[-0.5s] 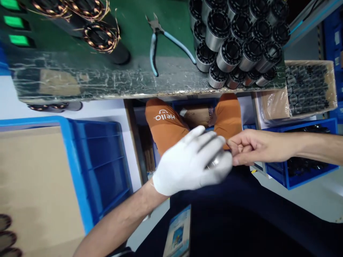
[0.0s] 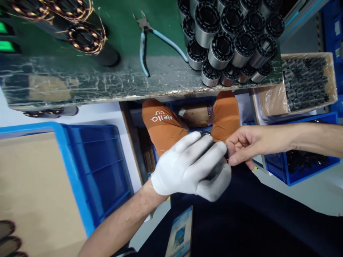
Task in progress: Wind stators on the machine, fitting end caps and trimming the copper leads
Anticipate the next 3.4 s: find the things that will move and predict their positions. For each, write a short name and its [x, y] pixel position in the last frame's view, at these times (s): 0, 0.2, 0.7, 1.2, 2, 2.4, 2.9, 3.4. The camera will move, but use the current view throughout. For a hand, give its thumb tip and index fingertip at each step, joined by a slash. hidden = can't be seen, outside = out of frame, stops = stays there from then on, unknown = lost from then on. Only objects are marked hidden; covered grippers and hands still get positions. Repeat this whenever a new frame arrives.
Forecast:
copper-wound stator: [215, 163] [211, 155] [205, 150] [153, 120] [46, 57] stops
copper-wound stator: [91, 41] [91, 41] [91, 41] [80, 35] [150, 149] [160, 137] [166, 133] [167, 136]
left hand: [214, 156]/[220, 152] [221, 160]/[219, 151] [211, 155]/[204, 139] unknown
right hand: [224, 168]/[239, 161] [223, 153]/[244, 155] [219, 145]/[228, 144] [92, 47]/[91, 45] [178, 183]/[185, 181] [197, 158]/[204, 153] [204, 153]/[218, 160] [218, 173]/[238, 173]

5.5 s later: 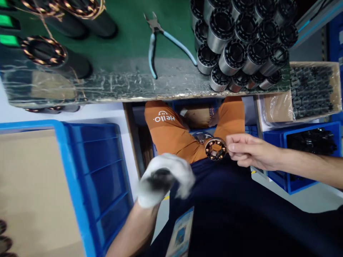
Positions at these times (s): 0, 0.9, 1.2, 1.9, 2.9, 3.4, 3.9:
copper-wound stator: [216, 149] [222, 163] [219, 154] [114, 76] [101, 60] stops
copper-wound stator: [90, 11] [90, 11] [90, 11] [90, 11] [153, 144] [175, 155] [194, 154]
left hand: [208, 166]/[205, 158] [230, 162]/[227, 170] [222, 156]/[221, 158] [137, 85]/[102, 58] [196, 161]/[162, 99] [218, 160]/[197, 136] [219, 156]/[199, 133]
right hand: [223, 150]/[236, 155] [233, 167]/[257, 166] [241, 172]/[245, 169] [194, 123]/[187, 116] [178, 150]/[155, 141] [224, 182]/[225, 183] [216, 163]/[223, 160]

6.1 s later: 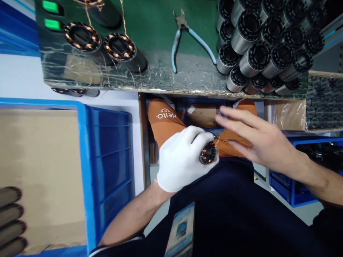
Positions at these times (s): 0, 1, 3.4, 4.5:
copper-wound stator: [208, 152] [224, 164] [217, 158] [44, 47]
copper-wound stator: [102, 9] [102, 9] [102, 9] outside
left hand: [210, 147]/[212, 139] [233, 170]/[234, 161] unknown
right hand: [231, 137]/[213, 127] [235, 167]/[250, 172] [224, 161]/[243, 164] outside

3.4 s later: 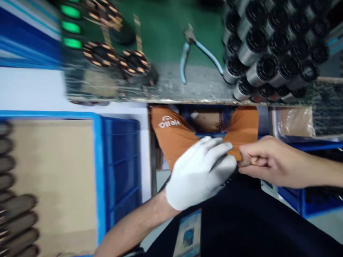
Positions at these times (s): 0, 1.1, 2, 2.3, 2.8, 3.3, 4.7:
copper-wound stator: [228, 166] [78, 68] stops
copper-wound stator: [110, 20] outside [205, 147] [209, 142] [222, 141] [220, 137] [218, 160]
right hand: [237, 170]/[255, 173] outside/[107, 1] [260, 172]/[250, 180] [228, 195]/[224, 204] [241, 154]/[244, 171] [229, 154]/[244, 169] [239, 147]/[227, 145]

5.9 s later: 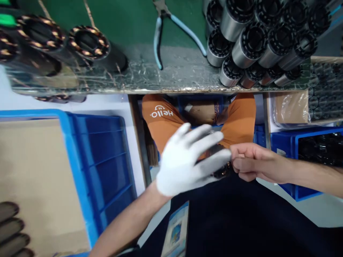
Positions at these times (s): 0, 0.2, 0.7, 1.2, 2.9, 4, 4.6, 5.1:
copper-wound stator: [220, 164] [220, 165] [223, 163] [219, 163] [148, 166] [183, 155] [184, 147] [203, 158]
blue-handled cutting pliers: [169, 24] [169, 24] [169, 24] [169, 24] hidden [217, 149] [197, 138] [227, 153]
left hand: [221, 176]/[212, 160] [228, 164]/[228, 172] [227, 160]/[226, 162] [224, 164]/[224, 164] [171, 153]/[144, 144] [202, 151]/[182, 136] [195, 145]/[188, 139] [217, 173]/[216, 156]
right hand: [230, 167]/[246, 166] [238, 156]/[250, 162] [233, 159]/[254, 166] [233, 166]/[252, 167] unknown

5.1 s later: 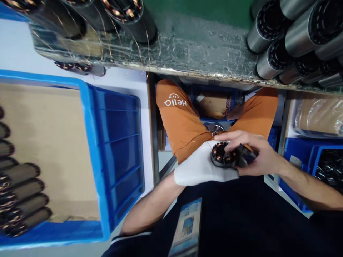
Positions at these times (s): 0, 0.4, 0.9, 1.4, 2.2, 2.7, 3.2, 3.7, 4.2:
copper-wound stator: [54, 16] [54, 16] [54, 16] [54, 16] [54, 16] [54, 16] [54, 16] [50, 4] [166, 136]
copper-wound stator: [223, 154] [227, 152] [234, 147] [241, 149] [238, 165] [10, 149] outside hidden hidden
blue-handled cutting pliers: [247, 153] [257, 160] [257, 154] [263, 154] [240, 142] [233, 137] [229, 134] [231, 145] [239, 144]
left hand: [236, 172]/[236, 154] [239, 167]/[238, 154] [242, 157]/[238, 147] [248, 157]/[247, 146] [241, 181]/[243, 170] [44, 150]/[29, 151] [15, 153]/outside [84, 24]/[62, 8] [218, 137]/[161, 108]
right hand: [232, 171]/[225, 151] [265, 161]/[237, 147] [266, 156]/[241, 141] [267, 151]/[243, 134] [252, 171]/[237, 165] unknown

